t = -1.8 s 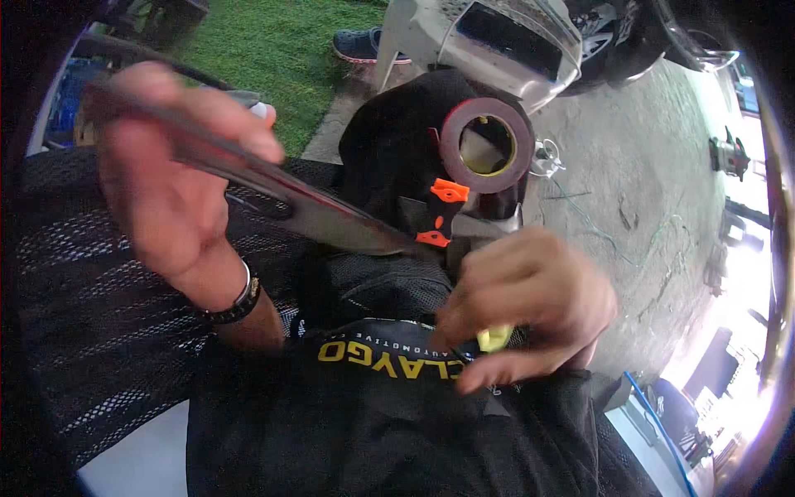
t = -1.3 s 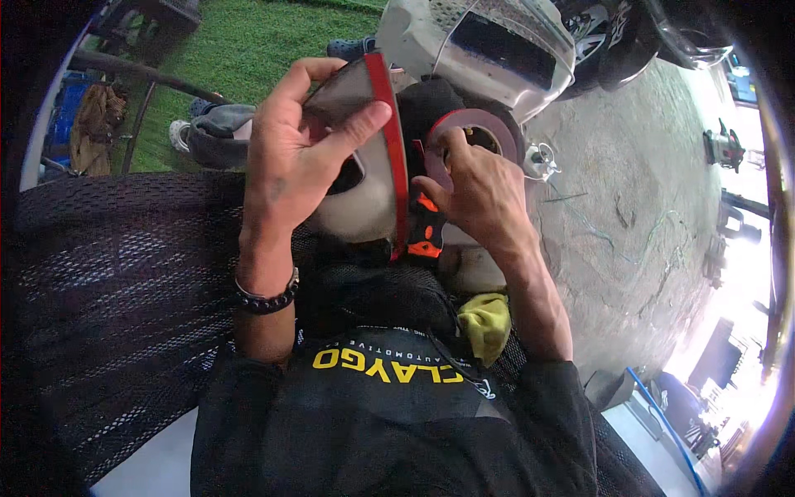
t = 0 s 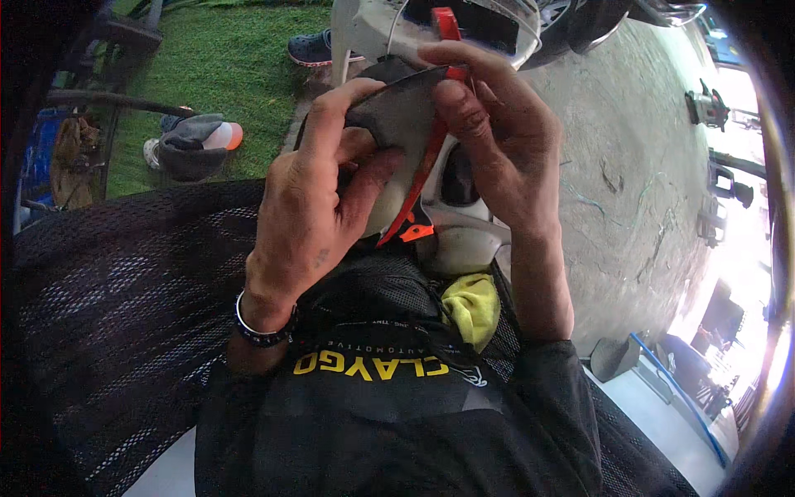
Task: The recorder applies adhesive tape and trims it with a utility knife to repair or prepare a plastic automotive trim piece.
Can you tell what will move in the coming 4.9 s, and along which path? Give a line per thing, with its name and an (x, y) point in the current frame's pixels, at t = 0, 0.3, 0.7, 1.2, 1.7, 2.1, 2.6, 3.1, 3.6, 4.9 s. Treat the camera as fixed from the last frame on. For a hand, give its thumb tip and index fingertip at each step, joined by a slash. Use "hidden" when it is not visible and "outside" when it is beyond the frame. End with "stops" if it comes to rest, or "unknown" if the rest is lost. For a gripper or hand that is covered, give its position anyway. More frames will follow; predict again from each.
grey plastic trim piece with red taped edge: (402, 139) (454, 142) (331, 162) (239, 154) (371, 158) (363, 149) (383, 131) (365, 104) (333, 108) (366, 94)
red tape roll with yellow core: (448, 50) (503, 24) (493, 68) (494, 81) (557, 114) (553, 122) (549, 116) (512, 49) (487, 42) (514, 124)
left hand: (394, 159)/(374, 84) (467, 271)/(467, 224) (477, 257)/(451, 160) (317, 138)/(327, 83) (445, 177)/(440, 153) (413, 169)/(415, 161) (414, 147)/(452, 164) (371, 124)/(360, 77) (408, 153)/(410, 101) (446, 165)/(448, 143)
right hand: (447, 95)/(431, 67) (571, 72)/(539, 42) (603, 90)/(579, 55) (528, 98)/(529, 49) (592, 112)/(597, 80) (594, 117)/(594, 86) (592, 129)/(597, 79) (545, 59)/(548, 14) (538, 45)/(533, 6) (475, 203)/(476, 141)

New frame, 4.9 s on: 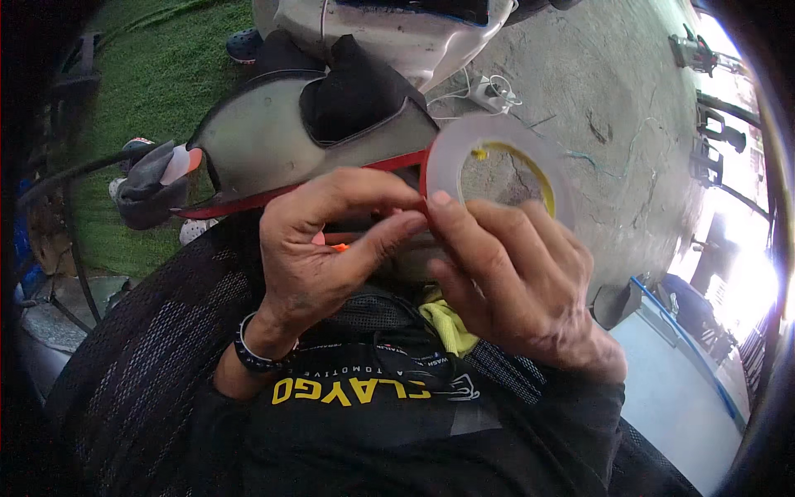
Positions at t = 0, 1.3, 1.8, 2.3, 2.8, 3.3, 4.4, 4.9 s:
red tape roll with yellow core: (499, 186) (451, 206) (461, 199) (470, 192) hidden hidden (497, 195) (502, 197)
left hand: (411, 224)/(410, 194) (413, 184)/(408, 176) (411, 122)/(400, 110) (425, 130)/(420, 117) (425, 143)/(418, 133) (410, 141)/(408, 128) (442, 180)/(442, 106) (399, 252)/(395, 217)
right hand: (452, 259)/(446, 197) (453, 239)/(447, 177) (467, 201)/(448, 149) (481, 190)/(482, 164) (486, 215)/(483, 165) (474, 225)/(461, 177) (493, 179)/(493, 173) (507, 173)/(501, 164)

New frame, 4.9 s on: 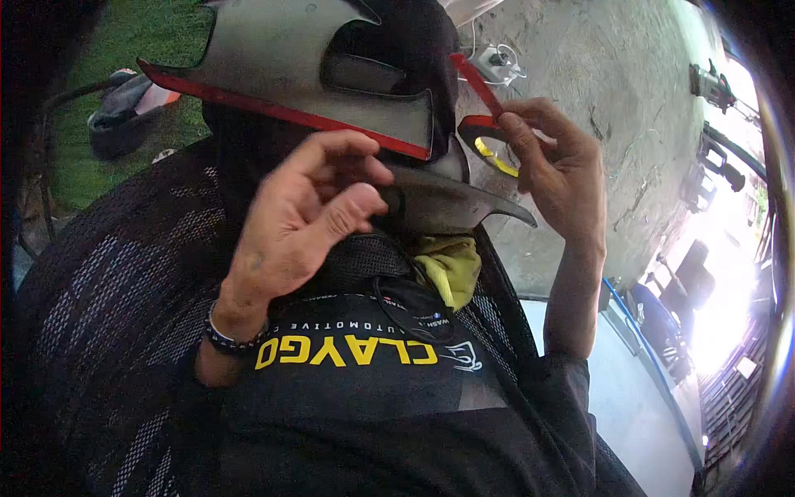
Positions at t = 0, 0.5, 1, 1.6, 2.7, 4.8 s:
grey plastic trim piece with red taped edge: (301, 65) (290, 68) (329, 65) (379, 20) (381, 5) (379, 12)
red tape roll with yellow core: (497, 149) (497, 164) (540, 210) (479, 144) (463, 92) (470, 99)
left hand: (370, 183)/(372, 146) (368, 125)/(396, 160) (324, 113)/(338, 118) (354, 71)/(342, 98) (351, 50)/(362, 37) (342, 84)/(362, 71)
right hand: (508, 123)/(501, 115) (508, 141)/(501, 132) (517, 198)/(508, 184) (465, 132)/(456, 119) (445, 86)/(441, 79) (454, 92)/(451, 82)

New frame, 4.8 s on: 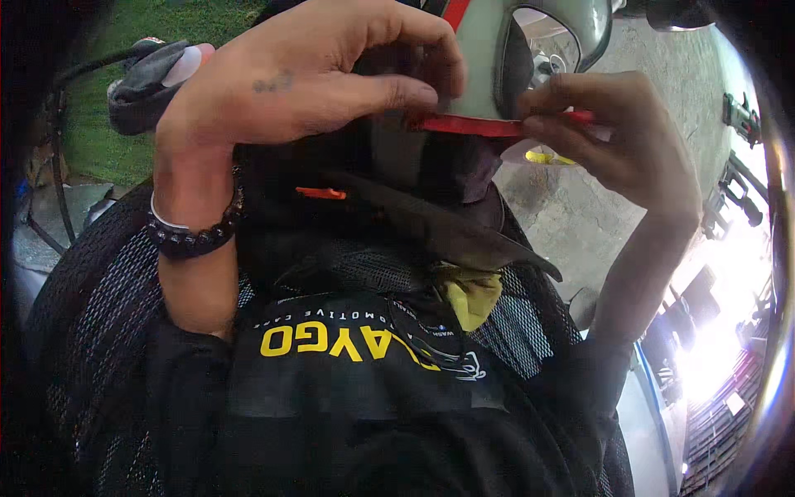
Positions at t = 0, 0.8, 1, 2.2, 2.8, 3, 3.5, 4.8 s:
grey plastic trim piece with red taped edge: (484, 27) (492, 43) (492, 45) (470, 35) (452, 14) (440, 14) (453, 7) (425, 30)
red tape roll with yellow core: (553, 139) (558, 143) (561, 142) (551, 132) (552, 114) (551, 109) (544, 105) (532, 109)
left hand: (427, 100)/(448, 88) (470, 117)/(469, 103) (475, 122)/(476, 104) (472, 132)/(456, 86) (408, 107)/(420, 81) (398, 83)/(413, 77) (417, 74)/(428, 69) (402, 109)/(390, 71)
right hand: (539, 129)/(534, 115) (540, 134)/(539, 120) (543, 133)/(539, 120) (532, 120)/(529, 111) (527, 114)/(525, 100) (523, 126)/(521, 110) (521, 113)/(522, 97) (505, 106)/(509, 99)

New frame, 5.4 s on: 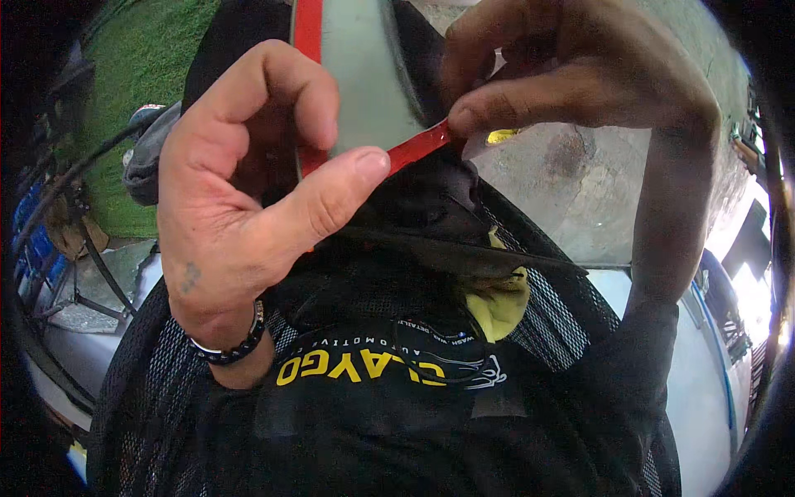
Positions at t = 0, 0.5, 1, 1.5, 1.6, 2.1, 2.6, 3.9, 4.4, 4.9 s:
grey plastic trim piece with red taped edge: (358, 56) (360, 54) (362, 53) (362, 50) (358, 48) (342, 46) (351, 41) (336, 47) (296, 56) (133, 48)
red tape roll with yellow core: (509, 118) (516, 119) (510, 117) (505, 97) (504, 93) (500, 74) (509, 71) (519, 64) (476, 80) (373, 140)
left hand: (378, 165)/(311, 130) (387, 155)/(313, 122) (388, 154)/(310, 119) (409, 144)/(336, 13) (398, 169)/(363, 60) (409, 137)/(420, 103) (374, 109)/(405, 83) (408, 119)/(402, 97) (396, 171)/(396, 133) (249, 167)/(247, 141)
right hand: (488, 137)/(484, 125) (486, 108)/(476, 103) (496, 106)/(493, 99) (483, 101)/(500, 102) (478, 107)/(493, 99) (484, 113)/(514, 102) (474, 103)/(500, 99) (470, 112)/(472, 83) (445, 191)/(405, 136) (355, 238)/(269, 208)

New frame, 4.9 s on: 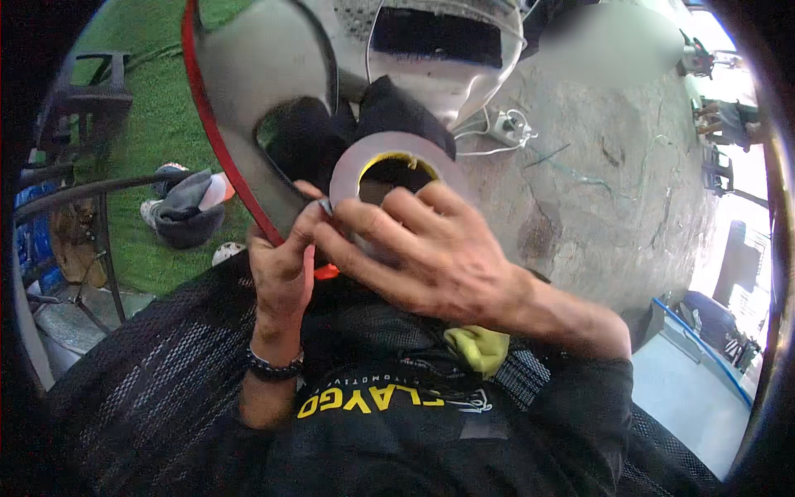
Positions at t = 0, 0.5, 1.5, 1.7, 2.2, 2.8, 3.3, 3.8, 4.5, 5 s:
grey plastic trim piece with red taped edge: (255, 99) (286, 123) (278, 117) (286, 107) (289, 103) (322, 108) (356, 98) (350, 106) (350, 100) (335, 100)
red tape roll with yellow core: (397, 193) (416, 190) stops
orange and black blade scraper: (327, 272) (327, 272) (327, 272) (327, 272) (327, 272) hidden hidden hidden (377, 305) (425, 277)
left hand: (314, 207)/(313, 191) (321, 207)/(321, 203) (299, 201)/(293, 199) (306, 194)/(300, 194) (309, 193)/(305, 184) (340, 185)/(341, 175) (367, 173)/(364, 164) (367, 188)/(363, 180) (357, 192)/(350, 172) (336, 194)/(337, 179)
right hand: (377, 261)/(332, 226) (393, 288)/(355, 264) (370, 284)/(345, 259) (370, 286)/(348, 261) (363, 289)/(331, 275) (399, 256)/(367, 251) (374, 216)/(358, 198) (368, 260)/(356, 248) (379, 303)/(376, 288) (400, 256)/(379, 253)

